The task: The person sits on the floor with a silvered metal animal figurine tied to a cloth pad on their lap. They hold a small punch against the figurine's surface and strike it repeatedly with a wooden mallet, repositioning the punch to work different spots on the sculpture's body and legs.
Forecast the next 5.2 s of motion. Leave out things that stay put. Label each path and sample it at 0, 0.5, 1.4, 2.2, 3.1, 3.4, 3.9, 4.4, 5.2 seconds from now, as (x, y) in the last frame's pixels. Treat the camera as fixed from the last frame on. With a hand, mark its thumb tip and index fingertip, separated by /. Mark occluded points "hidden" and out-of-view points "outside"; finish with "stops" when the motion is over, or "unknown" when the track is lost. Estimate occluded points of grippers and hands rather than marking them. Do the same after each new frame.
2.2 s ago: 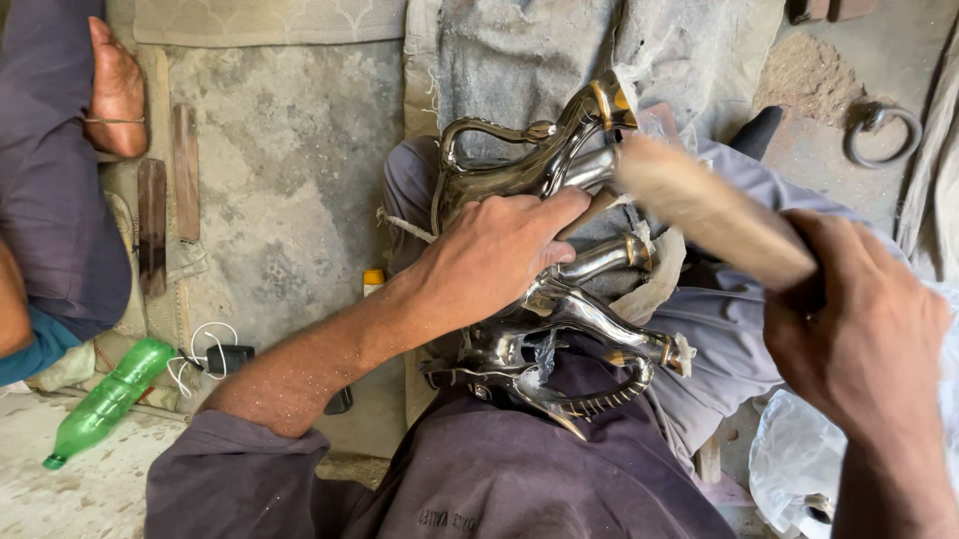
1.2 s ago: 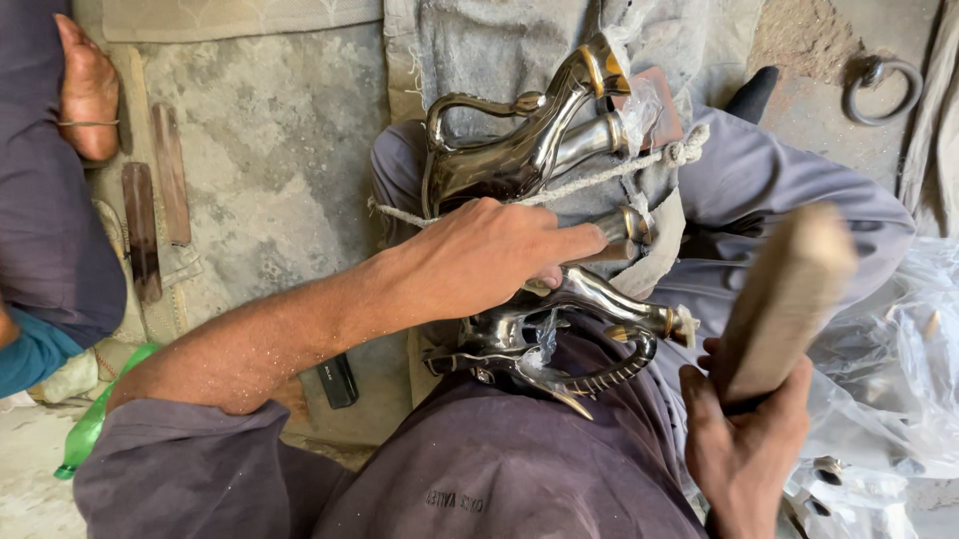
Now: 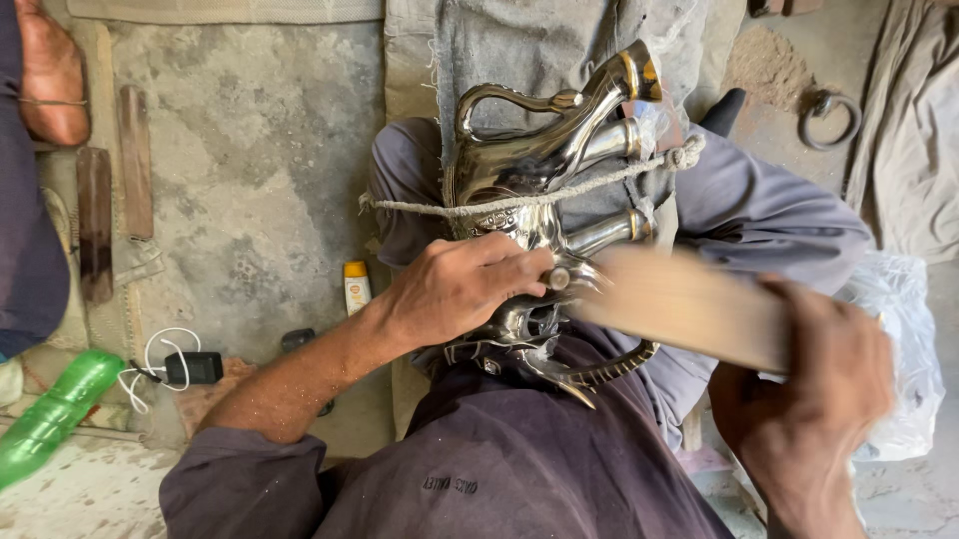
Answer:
wooden mallet: (712, 314) (807, 254) (664, 40) (756, 19) (709, 207) (772, 209) (776, 153) (698, 262) (728, 320)
small punch: (556, 279) (532, 168) (526, 145) (564, 140) (609, 180) (591, 180) (561, 179) (586, 182) (623, 187)
left hand: (525, 282)/(558, 260) (553, 202)/(534, 150) (551, 182)/(521, 142) (571, 186)/(550, 148) (582, 203)/(589, 174) (573, 218)/(575, 172) (563, 219)/(550, 178) (564, 218)/(579, 208) (578, 207)/(610, 179)
right hand: (751, 326)/(759, 279) (740, 310)/(785, 281) (770, 111)/(762, 51) (807, 101)/(783, 44) (758, 264)/(763, 208) (727, 281)/(763, 237) (739, 240)/(789, 173) (682, 345)/(713, 295) (678, 376)/(709, 350)

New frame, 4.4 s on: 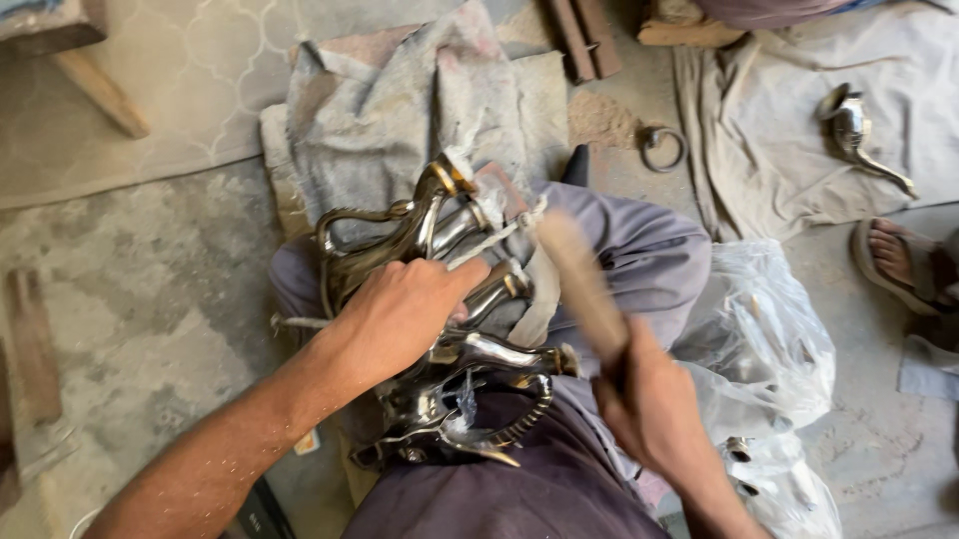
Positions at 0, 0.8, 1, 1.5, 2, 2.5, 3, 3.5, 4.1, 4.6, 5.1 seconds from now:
wooden mallet: (590, 299) (636, 342) (638, 339) (631, 334) (596, 271) (563, 226) (544, 242) (646, 314) (603, 295) (615, 254) (579, 314)
small punch: (464, 261) (499, 256) (496, 277) (512, 302) (493, 261) (443, 280) (438, 279) (504, 294) (487, 289) (473, 285) (474, 298)
left hand: (457, 295)/(468, 283) (466, 283)/(486, 252) (464, 292)/(496, 263) (490, 304)/(512, 289) (473, 289)/(478, 259) (458, 310)/(436, 273) (458, 296)/(432, 265) (478, 314)/(508, 273) (465, 312)/(480, 277) (465, 320)/(465, 284) (466, 321)/(466, 284)
right hand: (601, 378)/(612, 325) (611, 407)/(631, 374) (616, 404)/(635, 376) (615, 401)/(632, 357) (628, 321)/(636, 269) (628, 264)/(622, 198) (641, 267)/(623, 206) (635, 375)/(659, 329) (619, 342)/(632, 294) (618, 324)/(626, 271) (617, 356)/(627, 307)

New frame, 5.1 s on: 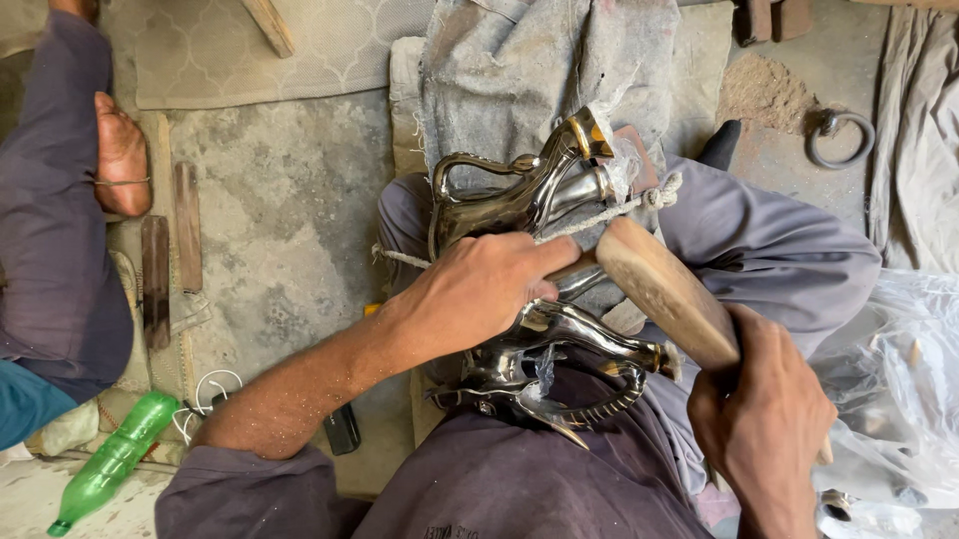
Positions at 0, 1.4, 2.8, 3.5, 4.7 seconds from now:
wooden mallet: (682, 307) (668, 379) (653, 315) (651, 300) (729, 287)
small punch: (572, 266) (593, 305) hidden hidden (606, 270)
left hand: (559, 288)/(567, 251) (555, 305)/(594, 296) (529, 305)/(477, 287) (535, 292)/(523, 256) (579, 293)/(616, 248)
right hand: (715, 362)/(743, 313) (669, 438)/(706, 392) (745, 287)/(771, 258) (762, 319)/(748, 246) (745, 334)/(771, 292)

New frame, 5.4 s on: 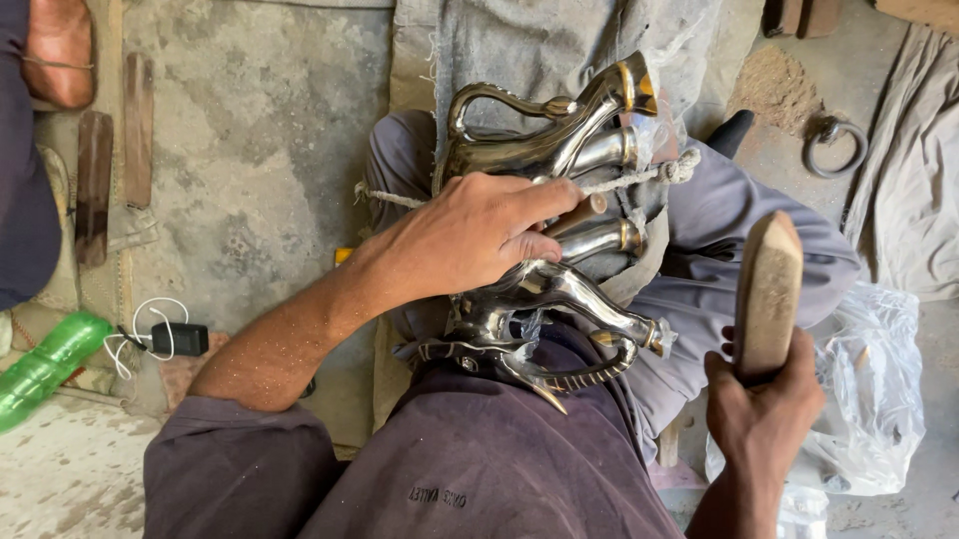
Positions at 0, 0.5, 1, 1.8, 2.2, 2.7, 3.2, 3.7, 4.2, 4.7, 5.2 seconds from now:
wooden mallet: (767, 307) (821, 249) (689, 246) (563, 358) (833, 308) (750, 356) (766, 323) (691, 292) (675, 246) (625, 292) (596, 339)
small punch: (571, 219) (592, 232) (547, 257) (485, 290) (538, 188) (605, 271) (591, 253) (596, 258) (539, 239) hidden hidden
left hand: (564, 253)/(571, 206) (568, 246)/(600, 209) (550, 262)/(548, 225) (546, 260)/(512, 267) (553, 247)/(561, 201) (569, 264)/(606, 254) (551, 254)/(592, 237) (552, 252)/(598, 241) (553, 261)/(554, 225) (545, 259)/(514, 235) (533, 260)/(526, 245)
right hand: (718, 354)/(754, 327) (759, 313)/(796, 269) (819, 281)/(815, 240) (708, 328)/(696, 286) (762, 352)/(820, 335) (668, 378)/(713, 356) (689, 355)/(747, 327) (711, 340)/(726, 300) (804, 265)/(809, 255) (780, 305)/(736, 267) (676, 303)/(680, 262)

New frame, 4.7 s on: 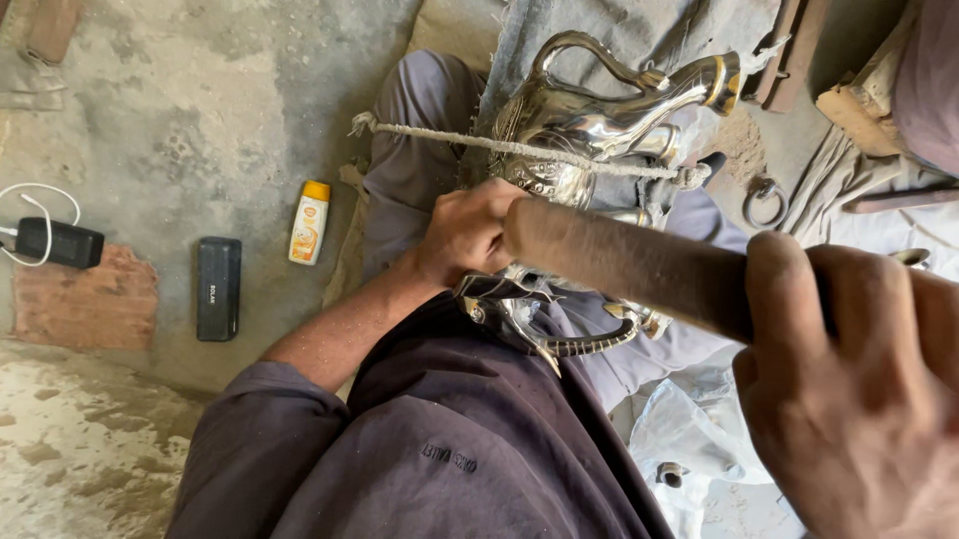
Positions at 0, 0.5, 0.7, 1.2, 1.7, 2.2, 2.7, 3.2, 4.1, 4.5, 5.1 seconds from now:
wooden mallet: (652, 269) (645, 299) (645, 271) (798, 267) (746, 241) (709, 311) (719, 366) (712, 390) (698, 375) (645, 314) (723, 377)
small punch: hidden hidden hidden (629, 219) (596, 217) (486, 184) (609, 207) (624, 261) (597, 260) (587, 240) (570, 208)
left hand: (545, 235)/(528, 204) (534, 233)/(534, 216) (551, 230)/(541, 202) (610, 225)/(639, 204) (585, 230)/(613, 205) (526, 204)/(512, 186) (593, 238)/(644, 188) (579, 272)/(634, 249) (566, 249)/(605, 243) (547, 257)/(590, 222) (561, 250)/(586, 217)
right hand: (786, 300)/(773, 258) (726, 277)/(769, 232) (779, 286)/(775, 226) (818, 318)/(848, 278) (820, 292)/(839, 248) (789, 342)/(817, 286) (656, 390)/(689, 386) (627, 407)/(670, 398) (626, 399)/(693, 387) (666, 408)/(709, 360) (648, 381)/(713, 380)

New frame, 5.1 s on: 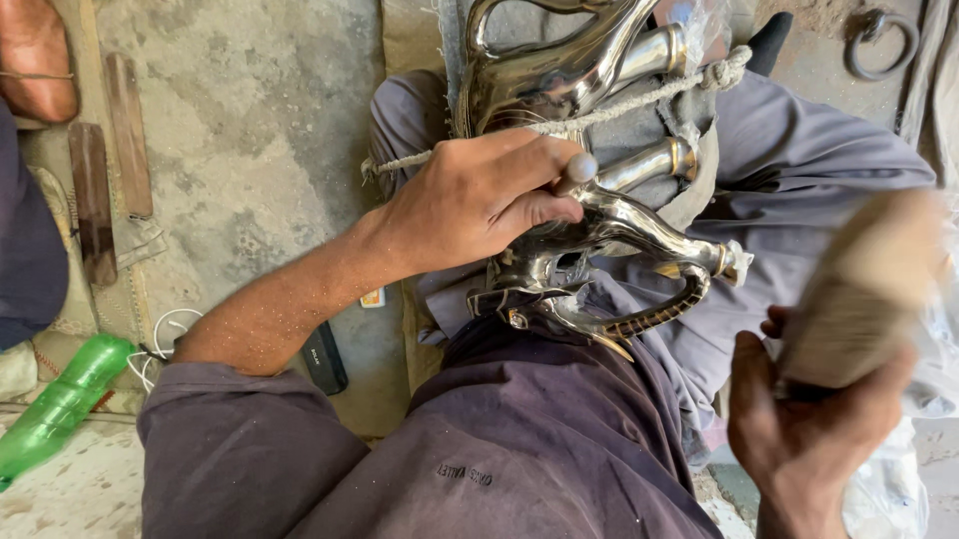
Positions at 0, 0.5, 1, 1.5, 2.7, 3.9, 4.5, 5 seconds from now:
wooden mallet: (854, 299) (835, 276) (728, 342) (837, 301) (958, 187) (933, 138) (807, 137) (698, 215)
small punch: (572, 177) (610, 212) (606, 198) (602, 183) (484, 204) (642, 195) hidden hidden
left hand: (582, 224)/(592, 181) (584, 238)/(611, 193) (583, 238)/(609, 238) (595, 208)/(620, 178) (540, 215)/(498, 181) (631, 216)/(636, 185) (586, 219)/(574, 194) (573, 247)/(553, 218)
right hand: (752, 330)/(841, 307) (760, 328)/(839, 289) (705, 354)/(752, 352) (751, 332)/(819, 309) (889, 266)/outside (923, 216)/outside (922, 188)/(944, 103) (934, 183)/(944, 103)

